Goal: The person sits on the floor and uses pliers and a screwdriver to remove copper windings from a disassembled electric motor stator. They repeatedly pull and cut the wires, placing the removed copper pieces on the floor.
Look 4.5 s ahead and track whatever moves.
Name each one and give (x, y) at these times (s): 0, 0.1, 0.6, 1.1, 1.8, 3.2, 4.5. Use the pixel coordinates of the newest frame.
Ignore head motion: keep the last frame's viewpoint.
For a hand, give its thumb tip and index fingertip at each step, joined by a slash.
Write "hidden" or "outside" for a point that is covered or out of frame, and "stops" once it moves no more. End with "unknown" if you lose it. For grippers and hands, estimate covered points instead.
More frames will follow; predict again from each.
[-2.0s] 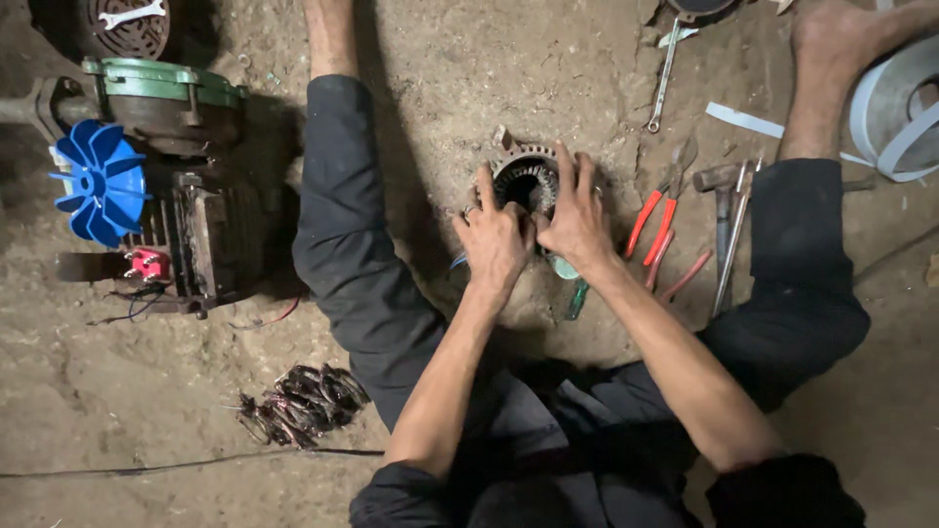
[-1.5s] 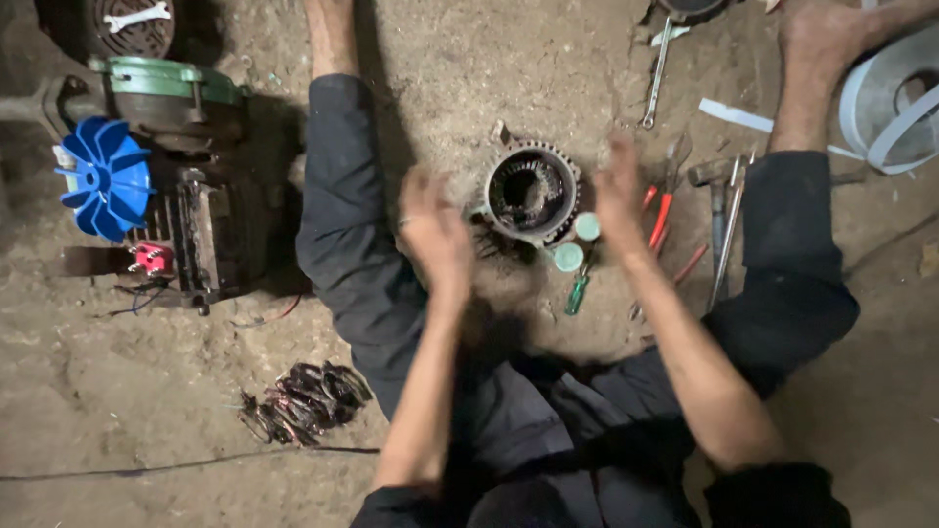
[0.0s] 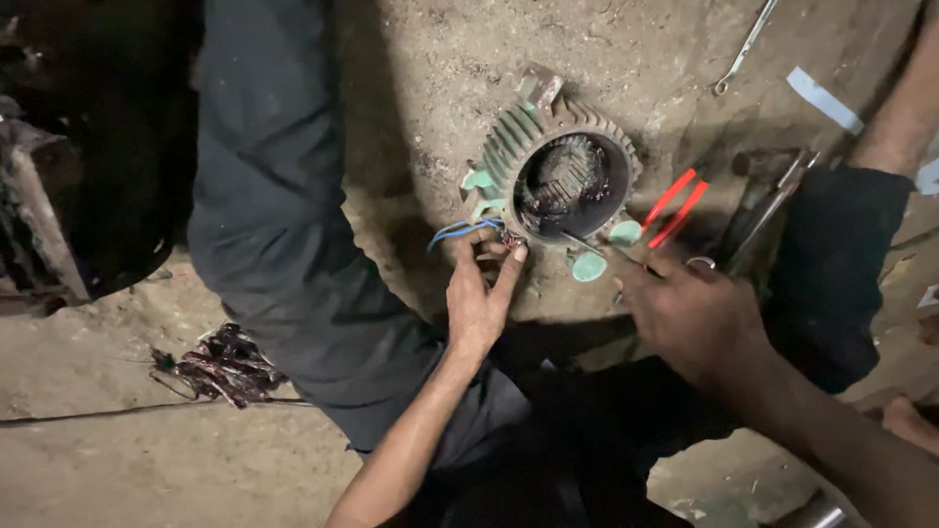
orange-handled cutting pliers: (685, 195) (685, 195) (685, 195) (685, 195) (685, 195) (685, 195) (714, 157)
green-handled screwdriver: (602, 252) (600, 252) (590, 251) (591, 252) (601, 257) (581, 260) (628, 283)
left hand: (519, 254)/(489, 236) (519, 253)/(490, 236) (556, 262)/(477, 192) (562, 252)/(491, 174) (559, 252)/(488, 175) (557, 250)/(495, 177) (515, 237)/(475, 209)
right hand: (631, 293)/(611, 250) (624, 287)/(604, 246) (614, 286)/(600, 248) (615, 296)/(603, 250) (617, 288)/(609, 252) (569, 241)/(583, 241) (725, 112)/(745, 105)

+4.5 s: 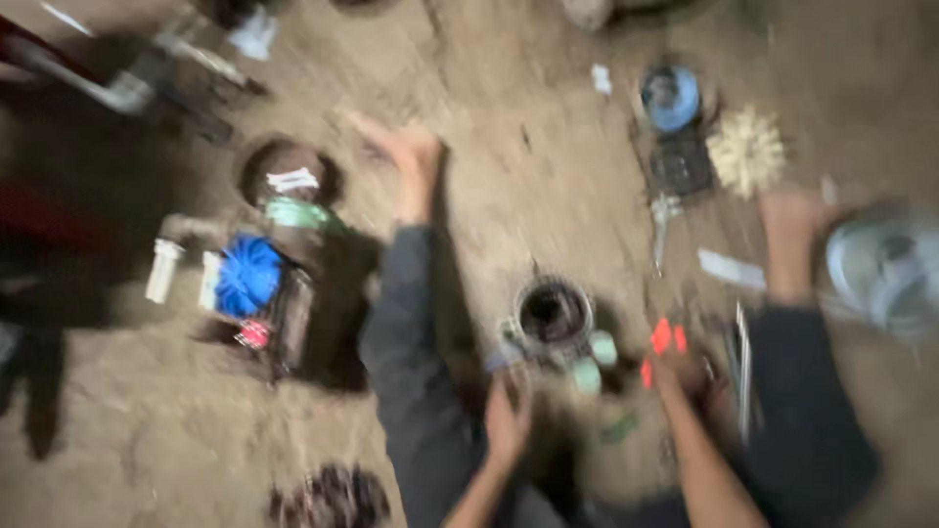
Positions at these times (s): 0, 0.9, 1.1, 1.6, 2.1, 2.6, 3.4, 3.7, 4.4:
orange-handled cutting pliers: (662, 337) (567, 396) (582, 399) (618, 407) (591, 384) (588, 380) (604, 386) (616, 397) (616, 414)
left hand: (527, 390)/(501, 374) (375, 186)/(337, 188) (371, 165)/(344, 172) (603, 414)/(621, 424) (586, 398)/(604, 410) (576, 387)/(599, 384) (584, 359)/(608, 387) (600, 366)/(628, 383) (604, 390)/(616, 400)
right hand: (650, 307)/(666, 304) (657, 244)/(654, 264) (643, 299)/(641, 321) (646, 402)/(637, 419) (605, 370)/(598, 385) (585, 367)/(582, 383) (572, 368)/(587, 399) (589, 384)/(598, 418) (600, 430)/(604, 447)

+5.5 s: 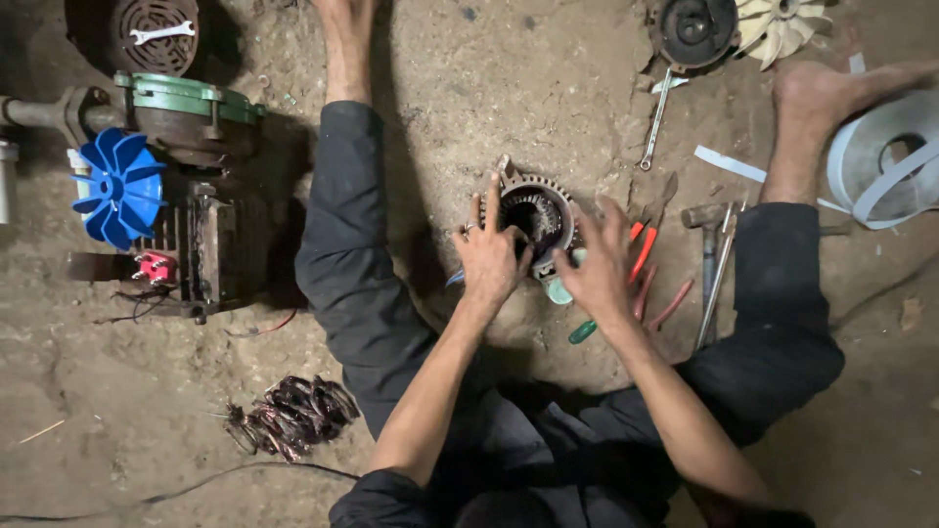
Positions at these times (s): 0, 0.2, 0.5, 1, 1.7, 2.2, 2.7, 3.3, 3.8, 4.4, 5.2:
green-handled screwdriver: (587, 329) (587, 329) (587, 329) (587, 329) (722, 266) (582, 263) (505, 214) (502, 236) (491, 251) (538, 287) (521, 271)
left hand: (526, 254)/(517, 241) (524, 250)/(515, 236) (522, 253)/(510, 238) (421, 255)/(422, 236) (462, 280)/(465, 272) (439, 263)/(437, 251) (482, 233)/(469, 205) (488, 234)/(468, 206) stops
right hand: (561, 252)/(582, 212) (535, 252)/(532, 214) (534, 248)/(535, 235) (652, 243)/(666, 233) (757, 297)/(749, 282) (635, 311)/(636, 297) (563, 264)/(560, 256) (552, 286)/(552, 265) (533, 283)/(533, 265) (571, 296)/(574, 276) (549, 293)/(547, 273)

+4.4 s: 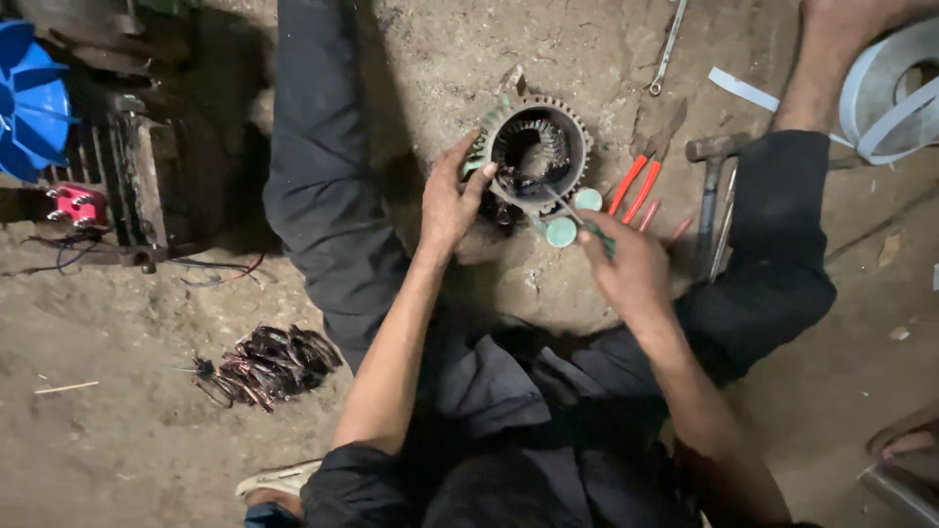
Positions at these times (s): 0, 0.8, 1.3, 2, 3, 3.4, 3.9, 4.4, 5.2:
green finned motor stator housing: (536, 151) (534, 151) (534, 153) (535, 155) (535, 152) (536, 149) (534, 150) (531, 155) (519, 134)
green-handled screwdriver: (582, 224) (556, 212) (563, 191) (566, 213) hidden hidden hidden hidden (610, 231)
long steel rod tool: (725, 227) (725, 227) (725, 227) (725, 227) (559, 218) (555, 218) (555, 217) (572, 226) hidden
left hand: (492, 170)/(475, 133) (492, 169)/(474, 132) (494, 168)/(474, 133) (492, 169)/(473, 133) (492, 166)/(472, 131) (493, 166)/(473, 130) (491, 164)/(473, 128) (490, 164)/(471, 130) (524, 211)/(515, 184)
right hand: (586, 235)/(589, 212) (561, 232)/(559, 209) (572, 196)/(566, 184) (560, 218)/(562, 202) (553, 222)/(549, 201) (556, 232)/(555, 212) (561, 220)/(558, 209) (581, 236)/(585, 218) (629, 135)/(622, 144)

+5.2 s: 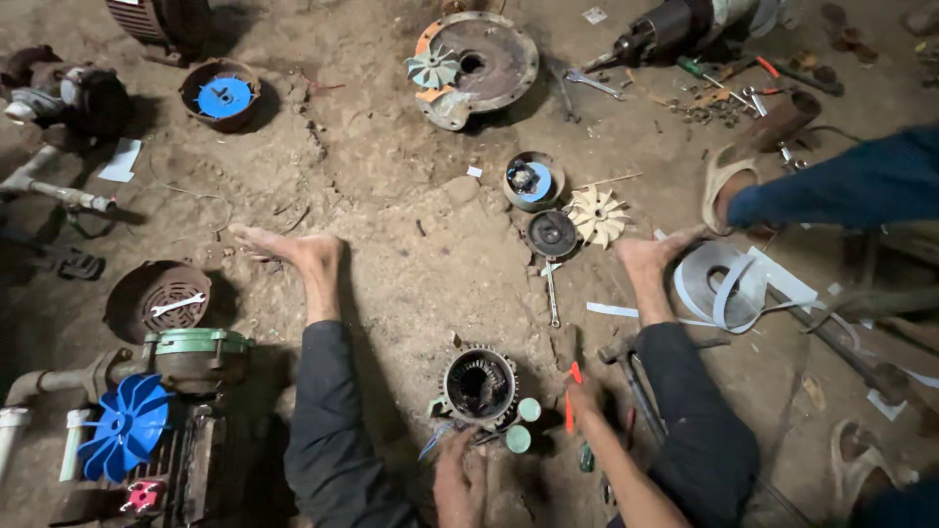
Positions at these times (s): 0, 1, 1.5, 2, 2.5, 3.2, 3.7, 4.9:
orange-handled cutting pliers: (572, 381) (492, 452) (499, 418) (498, 422) (491, 427) (462, 416) (456, 416) (461, 398)
left hand: (486, 447)/(474, 427) (524, 480)/(534, 470) (530, 455)/(522, 440) (530, 452)/(520, 441) (526, 459)/(521, 452) (512, 447)/(524, 438) (508, 440)/(521, 432) (498, 450)/(515, 448)
right hand: (556, 369)/(557, 376) (530, 435)/(527, 443) (514, 405)/(523, 410) (510, 408)/(513, 399) (527, 411)/(524, 400) (510, 411)/(521, 410) (493, 405)/(506, 408) (521, 413)/(523, 421)

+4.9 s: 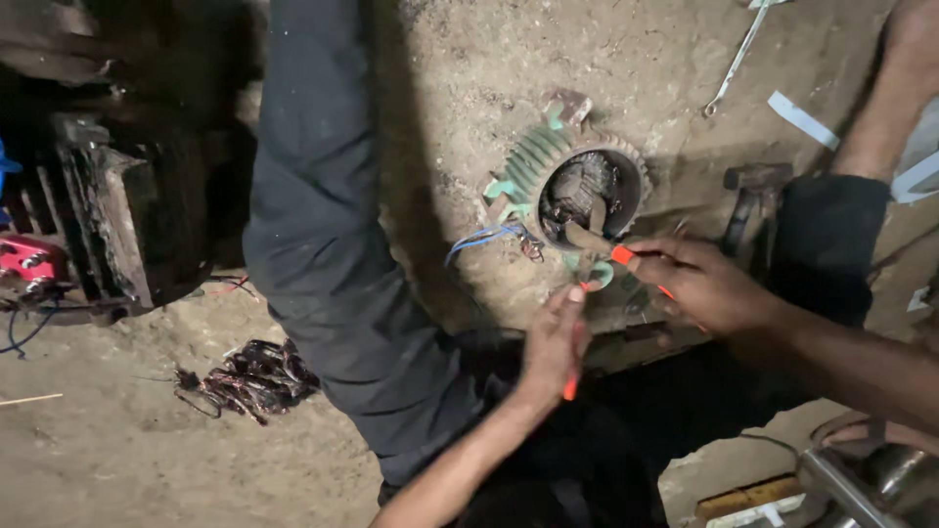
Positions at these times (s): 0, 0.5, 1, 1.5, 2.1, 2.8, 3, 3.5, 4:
orange-handled cutting pliers: (602, 268) (620, 271) (611, 270) (604, 267) (616, 284) (608, 268) (616, 270) (608, 276) (606, 254)
left hand: (577, 293)/(596, 290) (624, 249)/(668, 267) (610, 249)/(628, 264) (617, 261)/(626, 261) (651, 280)/(664, 296) (638, 261)/(661, 286) (622, 248)/(656, 270) (601, 262)/(639, 276) (595, 281)/(614, 312)
right hand: (636, 265)/(622, 263) (625, 284)/(626, 309) (607, 309)/(612, 341) (601, 317)/(605, 344) (637, 353)/(630, 360) (640, 326)/(642, 345) (631, 309)/(634, 326) (620, 320)/(614, 314) (626, 266)/(618, 274)

